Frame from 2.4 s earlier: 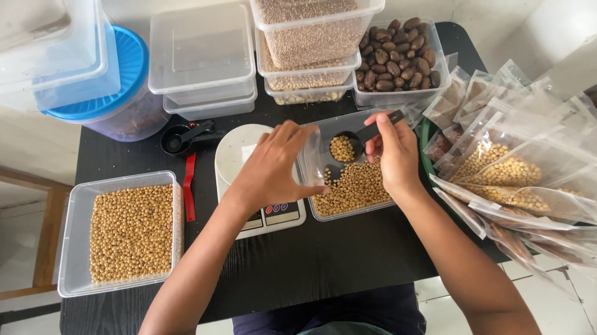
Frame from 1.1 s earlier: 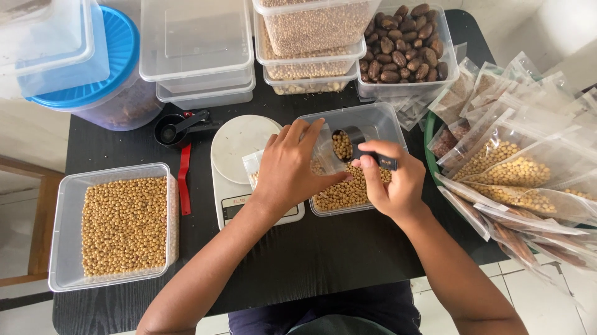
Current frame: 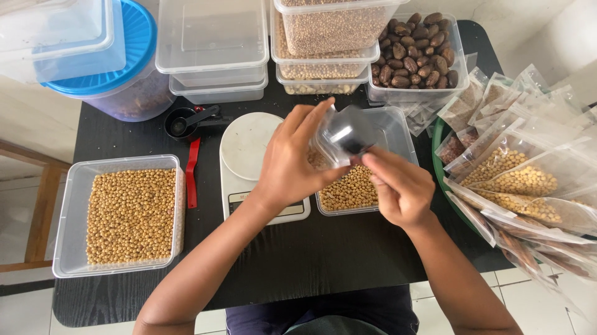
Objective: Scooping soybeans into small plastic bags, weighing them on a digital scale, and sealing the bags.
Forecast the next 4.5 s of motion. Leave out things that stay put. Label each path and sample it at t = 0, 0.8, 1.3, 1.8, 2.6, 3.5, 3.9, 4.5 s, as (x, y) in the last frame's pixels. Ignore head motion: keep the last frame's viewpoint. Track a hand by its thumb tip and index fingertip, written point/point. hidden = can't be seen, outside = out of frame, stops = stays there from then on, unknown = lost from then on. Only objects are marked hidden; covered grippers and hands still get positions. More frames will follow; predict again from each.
small clear zip bag of soybeans: (322, 149) (281, 147) (311, 171) (282, 126) (269, 132) (263, 145) (251, 144) (251, 146)
black measuring scoop: (354, 135) (361, 150) (373, 148) stops
left hand: (354, 166)/(334, 101) (257, 115)/(292, 88) (284, 141)/(329, 130) (288, 155)/(275, 144) (279, 161)/(266, 144) (252, 154)/(249, 147) (241, 167)/(237, 143) (253, 195)/(239, 160)
right hand: (380, 175)/(368, 160) (367, 156)/(365, 147) (325, 210)/(319, 163) (284, 168)/(285, 148) (276, 173)/(276, 154) (286, 141)/(280, 131) (278, 159)/(266, 139) (273, 192)/(266, 146)

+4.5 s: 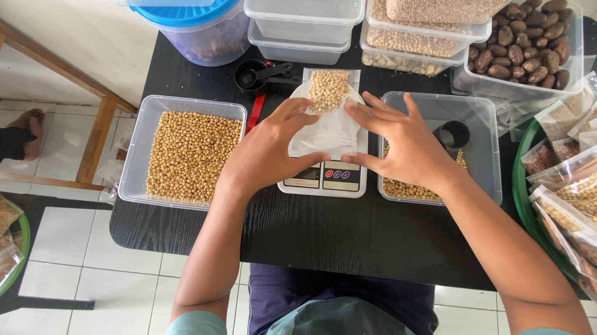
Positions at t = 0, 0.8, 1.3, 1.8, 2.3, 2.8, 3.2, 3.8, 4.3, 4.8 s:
small clear zip bag of soybeans: (328, 110) (327, 115) (327, 115) (327, 115) (327, 115) (327, 115) (327, 115) (325, 109) (290, 174) (210, 168)
left hand: (323, 161)/(316, 121) (314, 125)/(302, 108) (311, 129)/(305, 112) (315, 131)/(311, 115) (315, 132)/(312, 115) (315, 133)/(312, 115) (307, 134)/(307, 121) (316, 153)/(291, 95) (330, 197)/(245, 148) (224, 175)/(176, 118)
right hand: (342, 162)/(344, 113) (344, 147)/(349, 124) (349, 145)/(349, 132) (352, 143)/(352, 132) (352, 143)/(352, 133) (349, 146)/(349, 136) (343, 176)/(343, 137) (371, 116)/(379, 130) (322, 189)/(337, 196) (354, 143)/(353, 159)

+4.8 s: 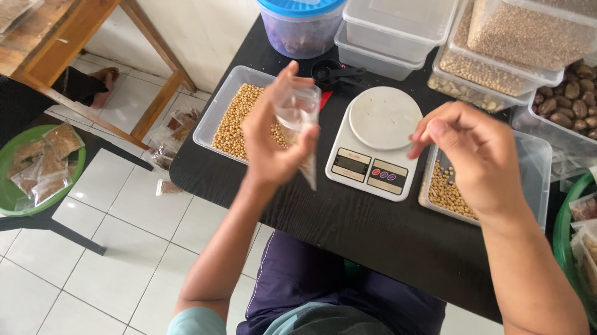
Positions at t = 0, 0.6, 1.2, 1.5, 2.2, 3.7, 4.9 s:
small clear zip bag of soybeans: (298, 121) (362, 159) (439, 136) (466, 121) (436, 166) (443, 162) (453, 163)
black measuring scoop: (504, 166) (504, 166) (504, 166) (504, 166) (492, 160) (499, 151) (504, 162)
left hand: (317, 123)/(294, 68) (375, 181)/(397, 133) (460, 159)/(467, 100) (492, 137)/(477, 118) (478, 162)/(441, 151) (471, 174)/(447, 152) (473, 185)/(458, 135)
right hand: (431, 127)/(423, 143) (384, 187)/(387, 180) (454, 164)/(465, 163) (537, 113)/(540, 93) (491, 181)/(511, 165) (495, 153)/(496, 165) (536, 141)/(509, 145)

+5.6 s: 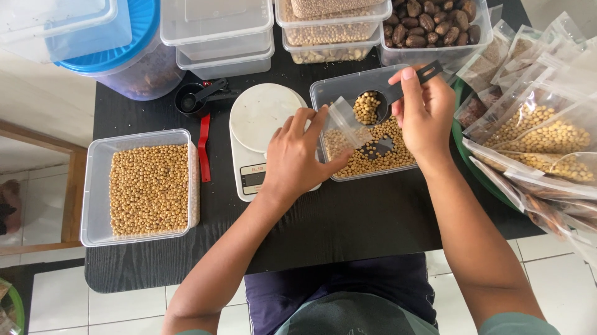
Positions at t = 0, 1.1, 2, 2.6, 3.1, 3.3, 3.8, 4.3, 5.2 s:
small clear zip bag of soybeans: (338, 135) (338, 133) (332, 128) (283, 115) (245, 129) (252, 121) (266, 91) (264, 102) (251, 96)
black measuring scoop: (384, 100) (379, 106) (368, 107) (385, 118) (371, 106) stops
left hand: (347, 152)/(325, 112) (355, 150)/(323, 106) (352, 148)/(316, 100) (307, 137)/(280, 75) (201, 95)/(278, 88) (206, 87)/(244, 59) (263, 119)/(245, 99) (271, 119)/(266, 110) (220, 115)/(235, 92)
right hand: (408, 71)/(389, 84) (400, 94)/(382, 98) (391, 124)/(376, 109) (395, 91)/(394, 76) (328, 103)/(336, 96) (266, 148)/(267, 126) (267, 114)/(270, 103) (269, 116)/(273, 113) (280, 101)/(268, 84)

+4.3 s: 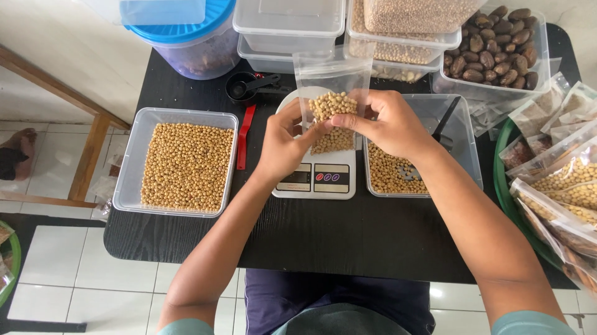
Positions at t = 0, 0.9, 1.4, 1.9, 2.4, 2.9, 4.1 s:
small clear zip bag of soybeans: (331, 104) (326, 96) (319, 106) (317, 113) stops
left hand: (333, 122)/(328, 112) (300, 109)/(311, 89) (330, 129)/(314, 113) (324, 139)/(310, 120) (321, 140)/(309, 122) (319, 144)/(309, 124) (312, 116)/(304, 119)
right hand: (333, 119)/(336, 117) (349, 106)/(339, 87) (342, 139)/(331, 100) (325, 153)/(326, 112) (321, 157)/(321, 116) (319, 159)/(321, 120) (342, 156)/(338, 123)

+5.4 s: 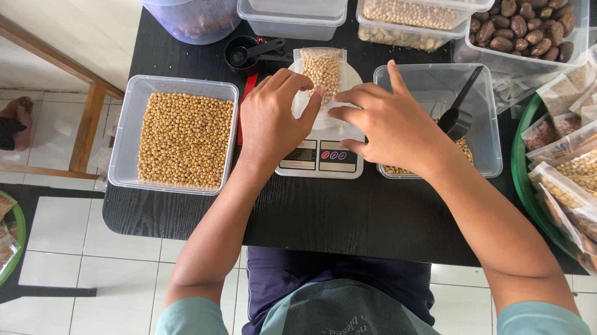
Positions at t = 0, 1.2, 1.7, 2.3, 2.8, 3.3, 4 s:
small clear zip bag of soybeans: (322, 86) (332, 73) (404, 98) (414, 75) (418, 80) (418, 82) (416, 77)
left hand: (320, 87)/(309, 91) (313, 66)/(314, 64) (429, 90)/(433, 62) (422, 40)/(421, 40) (428, 38)/(420, 44) (450, 47)/(440, 49) (427, 37)/(409, 57)
right hand: (344, 146)/(330, 114) (354, 72)/(355, 71) (486, 48)/(491, 41) (441, 39)/(446, 24) (442, 38)/(441, 37) (438, 41)/(439, 43) (485, 24)/(446, 37)

